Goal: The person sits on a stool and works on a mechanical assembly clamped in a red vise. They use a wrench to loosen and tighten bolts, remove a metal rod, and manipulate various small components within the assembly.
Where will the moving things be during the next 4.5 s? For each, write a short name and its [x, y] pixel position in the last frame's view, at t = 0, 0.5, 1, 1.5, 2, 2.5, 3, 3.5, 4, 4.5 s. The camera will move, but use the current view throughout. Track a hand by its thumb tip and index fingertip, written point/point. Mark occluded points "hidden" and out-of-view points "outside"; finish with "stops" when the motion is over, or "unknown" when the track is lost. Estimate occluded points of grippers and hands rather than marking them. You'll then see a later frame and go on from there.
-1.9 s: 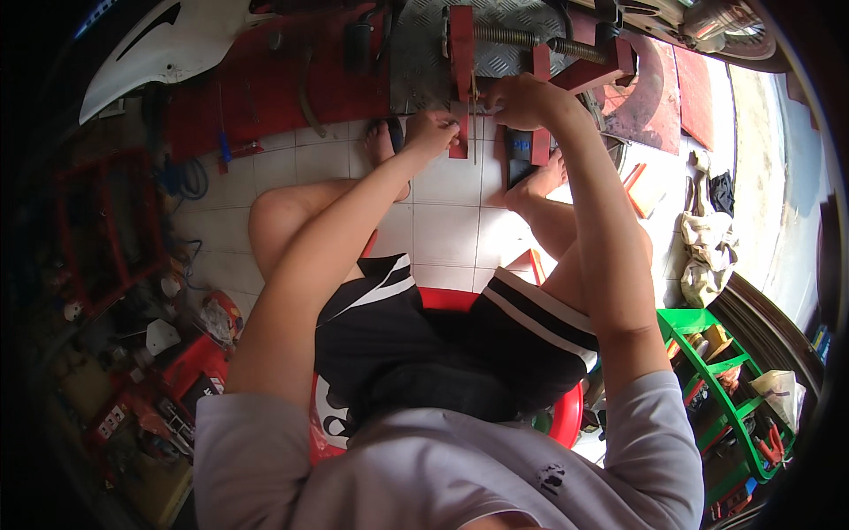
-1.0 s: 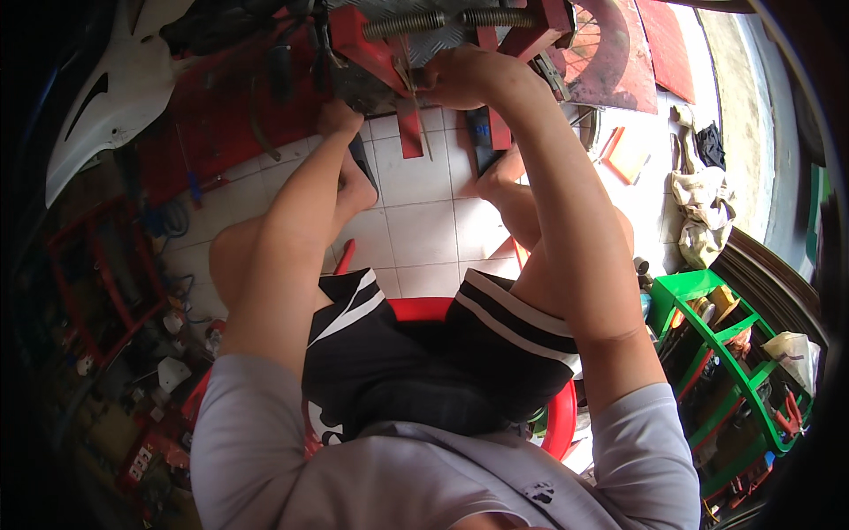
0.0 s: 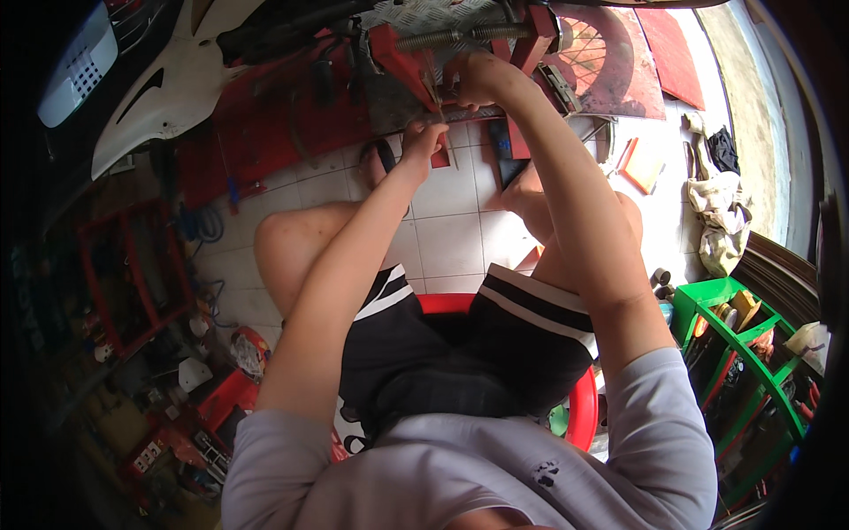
curved brass-colored metal strip: [443, 119] [444, 155] [444, 159] [439, 161] [438, 160] [439, 159] [445, 163] [462, 160] [458, 167] [447, 147]
left hand: [447, 123]/[442, 120] [451, 159]/[452, 157] [450, 160]/[455, 150] [447, 161]/[450, 140] [447, 161]/[446, 137] [447, 160]/[448, 138] [453, 161]/[446, 134] [461, 167]/[450, 142] [459, 170]/[445, 126] [451, 178]/[450, 165]
right hand: [467, 101]/[454, 94] [462, 94]/[465, 94] [458, 106]/[463, 101] [451, 86]/[443, 82] [437, 76]/[434, 73] [438, 78]/[436, 74] [436, 78]/[437, 72] [450, 75]/[453, 74] [454, 80]/[452, 85] [447, 90]/[437, 89]

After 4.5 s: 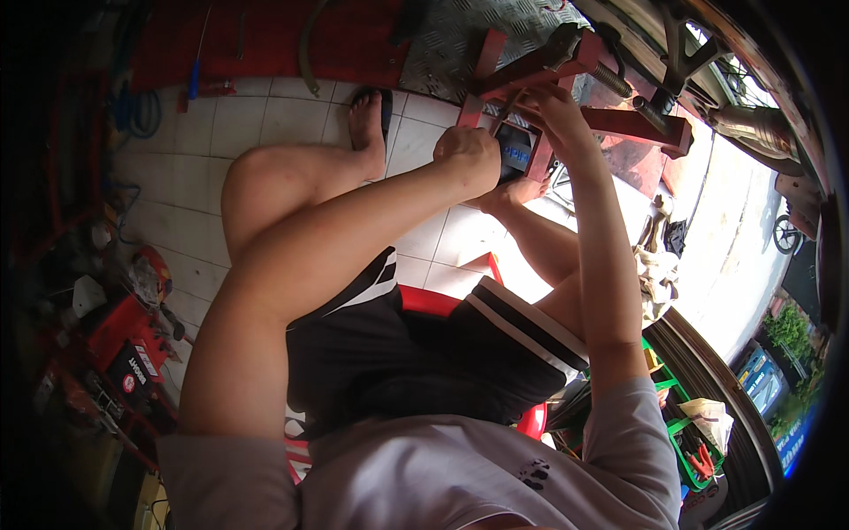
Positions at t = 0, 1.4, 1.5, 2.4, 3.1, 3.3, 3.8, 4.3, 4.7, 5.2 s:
left hand: [472, 173]/[474, 158] [424, 66]/[423, 59] [424, 66]/[423, 59] [436, 81]/[434, 76] [491, 74]/[483, 72] [501, 77]/[484, 75] [501, 73]/[488, 71] [493, 71]/[495, 76] stops
right hand: [528, 95]/[513, 85] [507, 107]/[511, 100] [507, 107]/[510, 98] [502, 104]/[507, 95] [508, 93]/[500, 90] [506, 96]/[502, 85] [502, 98]/[505, 85] [507, 101]/[509, 88] [505, 104]/[511, 86] [503, 109]/[510, 89]

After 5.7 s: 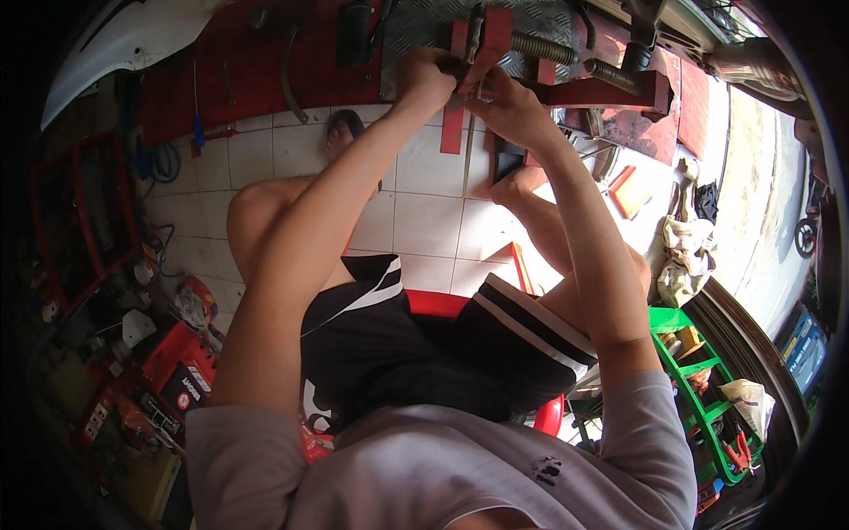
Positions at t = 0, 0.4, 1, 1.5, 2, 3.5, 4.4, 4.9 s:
curved brass-colored metal strip: [470, 138] [469, 139] [469, 138] [469, 137] [465, 138] [468, 139] [467, 141] [477, 157]
left hand: [450, 75]/[459, 64] [451, 71]/[457, 72] [449, 59]/[453, 49] [445, 41]/[441, 43] [451, 51]/[445, 41] [459, 70]/[463, 68] [465, 90]/[454, 71] [507, 164]/[474, 149]
right hand: [471, 101]/[478, 77] [469, 103]/[477, 79] [468, 103]/[478, 76] [474, 101]/[477, 79] [472, 100]/[476, 77] [470, 103]/[475, 76] [475, 97]/[475, 63] [476, 81]/[471, 71]

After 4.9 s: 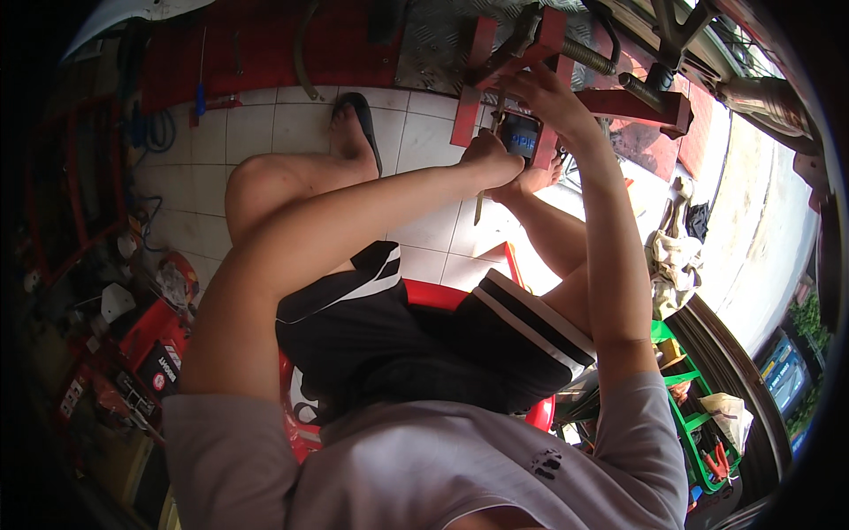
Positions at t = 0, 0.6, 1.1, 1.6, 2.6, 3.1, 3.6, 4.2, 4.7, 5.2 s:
curved brass-colored metal strip: [490, 152] [511, 164] [480, 150] [482, 139] [486, 131] [486, 131] [494, 151] stops
curved brass-colored metal strip: [297, 53] [297, 53] [297, 53] [297, 53] [297, 53] [297, 53] [297, 53] [295, 54] [215, 122] [370, 216]
left hand: [518, 163]/[486, 144] [549, 199]/[525, 197] [527, 192]/[513, 177] [470, 224]/[468, 207] [478, 222]/[477, 215] [477, 223]/[480, 213] [460, 69]/[414, 92] [292, 85]/[299, 89] [176, 147]/[194, 159] [341, 180]/[351, 206]
right hand: [503, 77]/[497, 67] [504, 83]/[503, 65] [513, 76]/[510, 64] [572, 148]/[566, 149] [620, 113]/[618, 114] [592, 125]/[603, 120] [598, 121]/[605, 115] [627, 104]/[629, 107] unknown

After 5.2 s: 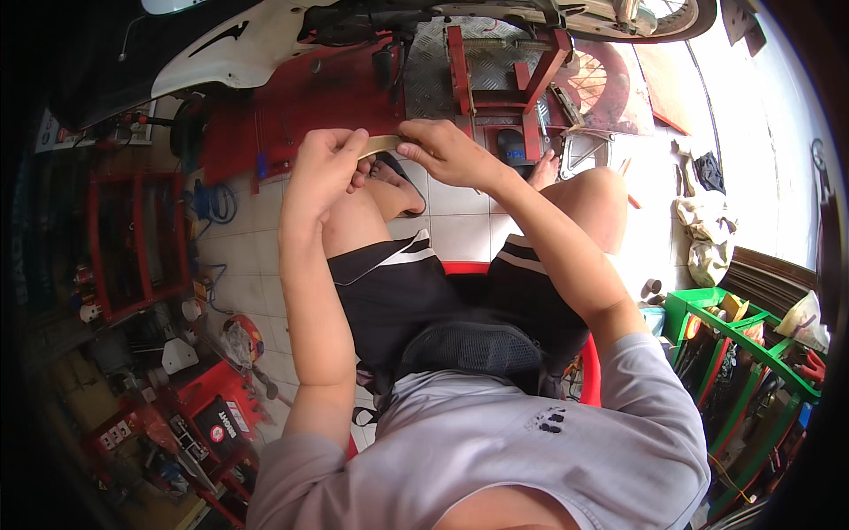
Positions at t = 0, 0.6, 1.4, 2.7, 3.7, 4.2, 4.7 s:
curved brass-colored metal strip: [379, 143] [540, 92] [512, 113] [478, 101] [472, 106] [459, 109] [461, 136]
small silver bolt: hidden hidden hidden [467, 73] [461, 73] [453, 83] [478, 81]
left hand: [362, 129]/[372, 151] [413, 122]/[410, 123] [447, 106]/[441, 106] [452, 83]/[458, 71] [451, 82]/[456, 70] [451, 90]/[457, 77] [452, 83]/[460, 72]
right hand: [400, 153]/[397, 133] [552, 74]/[531, 82] [515, 77]/[501, 91] [466, 98]/[457, 114] [460, 116]/[460, 117] [443, 114]/[445, 119] [476, 80]/[453, 107]

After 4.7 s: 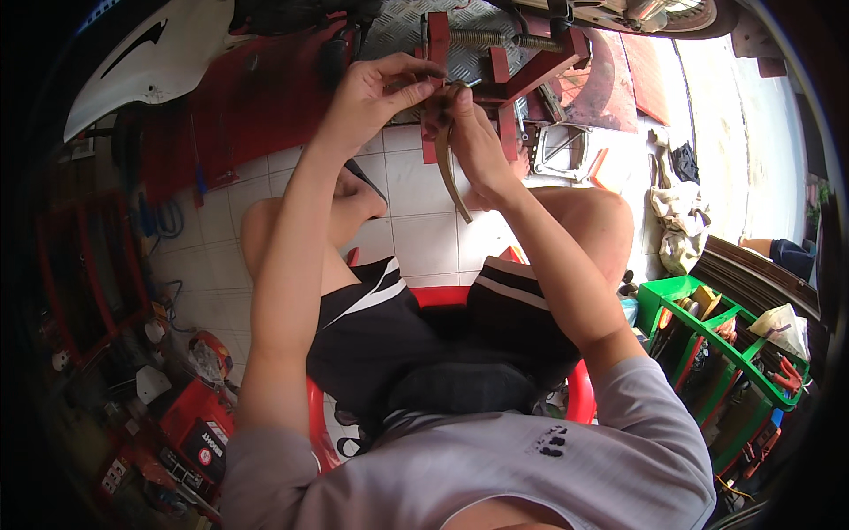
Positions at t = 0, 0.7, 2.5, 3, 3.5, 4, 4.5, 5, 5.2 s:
curved brass-colored metal strip: [443, 156] [501, 141] [490, 155] [498, 142] [507, 127] [516, 131] [506, 131] [491, 141] [509, 143]
left hand: [435, 88]/[445, 72] [376, 137]/[373, 135] [484, 118]/[485, 115] [521, 89]/[518, 81] [517, 91]/[511, 85] [520, 95]/[517, 85] [502, 75]/[499, 66] stops
right hand: [468, 85]/[433, 117] [555, 71]/[513, 88] [519, 71]/[506, 96] [508, 85]/[509, 100] [521, 94]/[514, 99] [546, 94]/[544, 98] [557, 76]/[550, 83] stops

